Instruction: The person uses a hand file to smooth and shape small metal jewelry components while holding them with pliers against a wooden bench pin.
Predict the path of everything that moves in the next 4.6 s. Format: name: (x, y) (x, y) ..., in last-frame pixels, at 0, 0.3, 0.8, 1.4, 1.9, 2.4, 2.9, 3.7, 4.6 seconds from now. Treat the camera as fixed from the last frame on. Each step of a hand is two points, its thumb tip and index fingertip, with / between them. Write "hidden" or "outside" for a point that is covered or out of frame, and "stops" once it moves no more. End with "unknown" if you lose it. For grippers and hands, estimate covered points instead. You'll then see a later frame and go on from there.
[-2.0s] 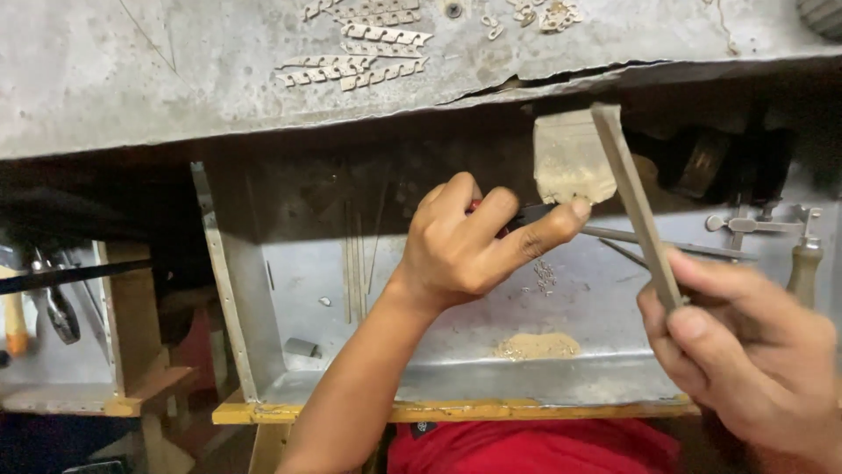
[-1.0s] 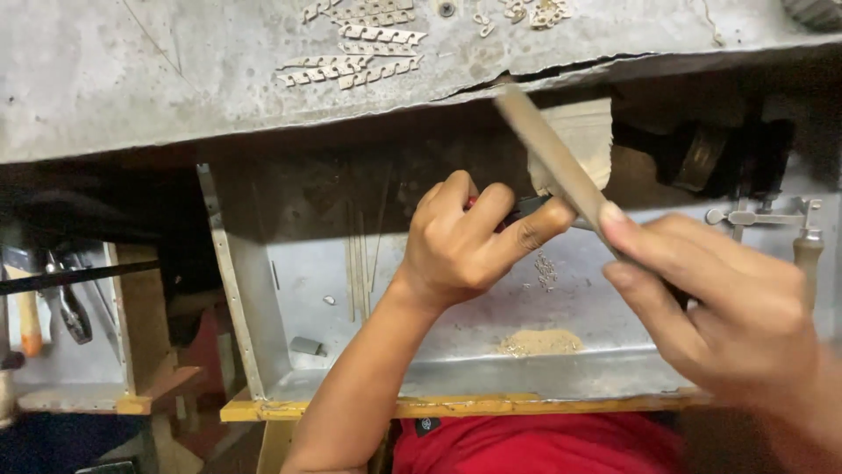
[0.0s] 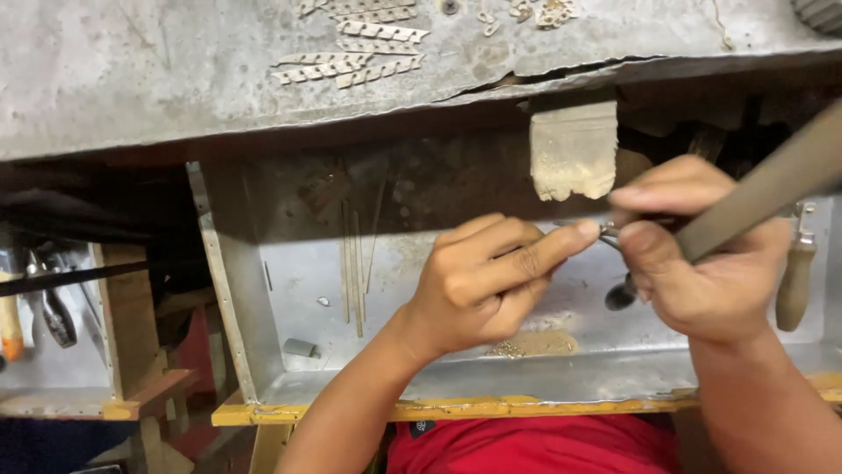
large flat hand file: (737, 213) (752, 211) (734, 212) (640, 292) (650, 302) (671, 232) (600, 202) (750, 189) (750, 207)
red-handled pliers: (520, 253) (528, 284) (524, 253) (512, 214) (515, 214) (512, 214) (513, 213) (519, 227) (555, 280)
small metal jewelry link: (606, 229) (611, 239) (604, 234) (588, 202) (588, 200) (585, 197) (588, 199) (594, 201) (621, 248)
left hand: (540, 247)/(584, 230) (570, 275)/(591, 239) (544, 252)/(583, 236) (536, 199)/(577, 209) (543, 197)/(577, 211) (543, 195)/(576, 206) (538, 199)/(582, 206) (532, 231)/(578, 206) (575, 277)/(602, 246)
right hand: (629, 233)/(625, 199) (622, 241)/(625, 234) (629, 250)/(630, 196) (667, 344)/(658, 284) (683, 357)/(669, 291) (683, 295)/(664, 227) (632, 264)/(637, 214) (641, 247)/(661, 169) (637, 241)/(625, 226)

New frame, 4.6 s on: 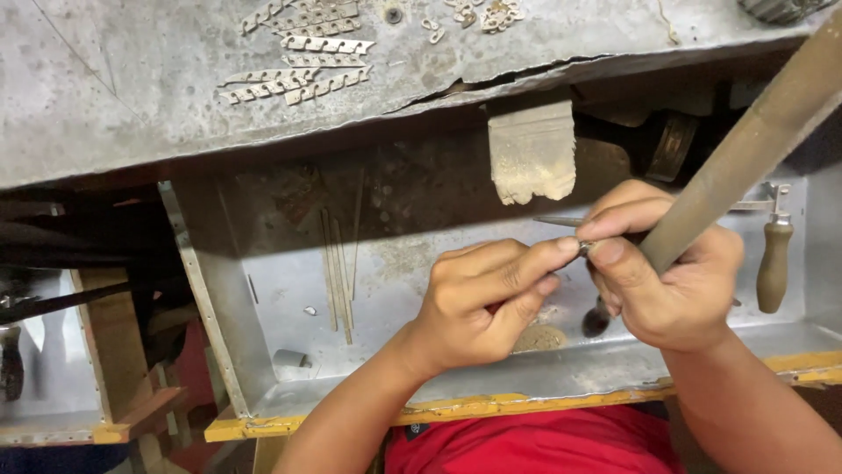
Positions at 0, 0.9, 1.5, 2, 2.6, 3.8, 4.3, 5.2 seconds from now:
large flat hand file: (708, 200) (585, 227) (598, 237) (636, 298) (713, 267) (631, 251) stops
red-handled pliers: (524, 282) (484, 220) (483, 223) (484, 220) (369, 298) (514, 274) (436, 233) (429, 203)
small metal jewelry link: (587, 246) hidden hidden hidden (415, 297) (586, 250) hidden hidden
left hand: (544, 277)/(566, 246) (518, 208)/(554, 207) (503, 212)/(553, 202) (507, 203)/(552, 203) (396, 261)/(398, 305) (508, 270)/(537, 244) (441, 225)/(451, 195) (440, 198)/(430, 172)
right hand: (601, 239)/(591, 223) (623, 288)/(610, 241) (631, 294)/(619, 247) (666, 334)/(645, 274) (740, 319)/(733, 247) (612, 227)/(604, 233) (636, 42)/(641, 31) (517, 251)/(529, 252)

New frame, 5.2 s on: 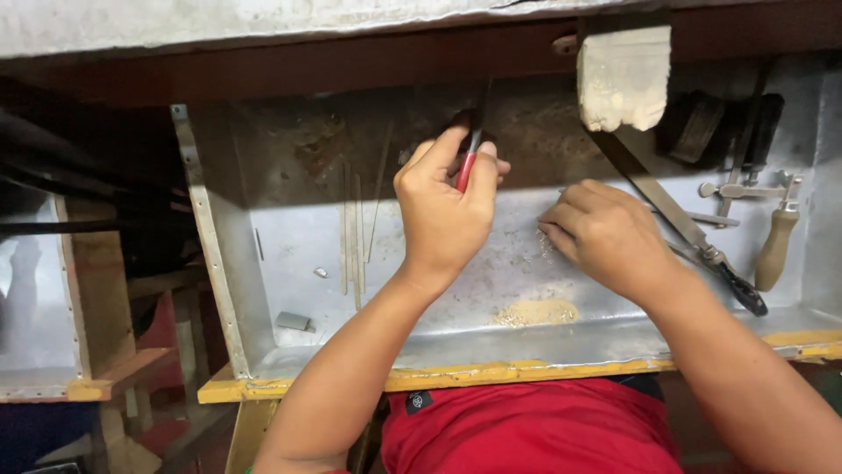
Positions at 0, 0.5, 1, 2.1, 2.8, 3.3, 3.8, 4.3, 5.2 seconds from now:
large flat hand file: (671, 213) (671, 213) (671, 213) (662, 211) (680, 274) (664, 265) (675, 231) (714, 208) (694, 245)
red-handled pliers: (470, 155) (576, 197) (595, 198) (568, 178) (549, 167) stops
small metal jewelry link: hidden (630, 180) (633, 177) (631, 153) (616, 147) stops
left hand: (483, 150)/(473, 123) (543, 213)/(594, 165) (559, 205)/(613, 172) (568, 188)/(615, 156) (575, 152)/(615, 148) (564, 154)/(615, 153) (556, 146)/(618, 151) (570, 152)/(611, 150) (564, 145)/(609, 147)
right hand: (541, 221)/(552, 222) (640, 181)/(633, 183) (637, 184)/(630, 186) (673, 242)/(678, 200) (700, 315)/(730, 246) (681, 310)/(694, 253) (699, 293)/(700, 216) (725, 293)/(731, 191) (738, 289)/(715, 230)

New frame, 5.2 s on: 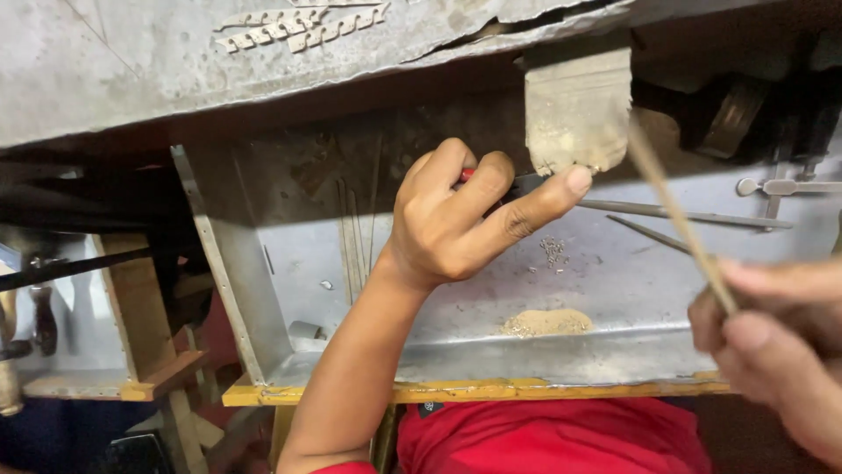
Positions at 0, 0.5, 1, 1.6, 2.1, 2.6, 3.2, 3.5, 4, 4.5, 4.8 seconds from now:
large flat hand file: (705, 266) (680, 205) (593, 185) (592, 187) (624, 213) (670, 269) (669, 273) (585, 232) (592, 197) (659, 239) (798, 360)
red-handled pliers: (513, 187) (515, 185) (517, 178) (512, 188) (518, 191) (516, 187) (515, 190) (498, 204) (511, 195) (520, 194) (519, 193)
small metal jewelry link: (592, 170) (591, 169) hidden hidden hidden hidden hidden hidden hidden hidden (547, 136)
left hand: (537, 164)/(577, 174) (543, 172)/(579, 173) (536, 178)/(575, 179) (536, 187)/(572, 183) (538, 188)/(574, 183) (543, 178)/(577, 182) (543, 188)/(577, 181) (541, 195)/(572, 179) (544, 191)/(572, 184) (553, 177)/(584, 180) (550, 182)/(588, 189)
right hand: (752, 324)/(728, 252) (714, 281)/(681, 237) (649, 255)/(642, 198) (644, 256)/(641, 199) (653, 272)/(644, 220) (708, 337)/(696, 281) (696, 333)/(684, 281) (635, 298)/(625, 237) (628, 267)/(622, 210) (680, 302)/(676, 248) (736, 185)/(738, 183)

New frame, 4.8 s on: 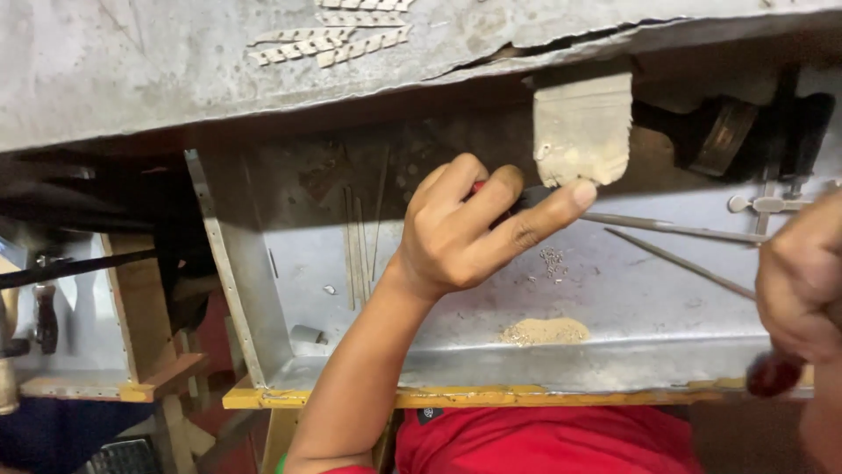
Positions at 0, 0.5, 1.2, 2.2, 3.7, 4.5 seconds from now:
large flat hand file: (781, 363) (607, 123) (741, 207) (721, 217) (737, 216) (659, 287)
red-handled pliers: (518, 200) (353, 217) (509, 268) (546, 250) (528, 256) (514, 210)
small metal jewelry link: (545, 149) (545, 149) (619, 234) (607, 226) (612, 223) (602, 184)
left hand: (548, 191)/(582, 196) (425, 191)/(408, 199) (521, 254)/(552, 235) (528, 242)/(560, 223) (530, 253)/(581, 228) (545, 198)/(590, 188)
right hand: (721, 197)/(723, 196) (583, 158)/(586, 145) (643, 233)/(626, 230) (629, 225)/(610, 228) (630, 217)/(628, 200) (692, 348)/(674, 275)

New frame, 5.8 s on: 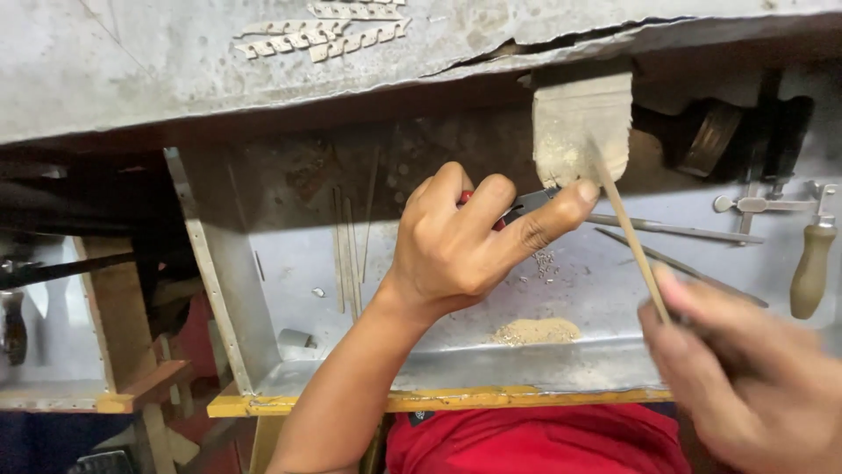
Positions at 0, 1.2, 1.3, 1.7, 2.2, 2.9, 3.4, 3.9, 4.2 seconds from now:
large flat hand file: (650, 283) (750, 213) (761, 200) (661, 308) (679, 232) (712, 232) (641, 193) (761, 212) (755, 234)
red-handled pliers: (513, 209) (531, 251) (524, 245) (513, 207) (513, 205) (511, 207) (508, 215) (557, 265) (560, 264)
small metal jewelry link: (599, 186) (620, 231) (613, 221) (599, 182) (599, 183) (602, 183) (615, 208) (628, 231) (621, 235)
left hand: (550, 193)/(591, 189) (557, 255)/(597, 232) (550, 241)/(593, 224) (533, 190)/(591, 192) (578, 188)/(598, 184) (560, 191)/(594, 191) (502, 196)/(594, 185) (571, 260)/(596, 231) (545, 261)/(593, 234)
right hand: (666, 332)/(667, 273) (632, 235)/(635, 214) (653, 248)/(654, 185) (697, 358)/(671, 293) (689, 275)/(676, 208) (721, 310)/(720, 231) (655, 264)/(665, 180) (629, 240)/(645, 228) (617, 249)/(645, 243)

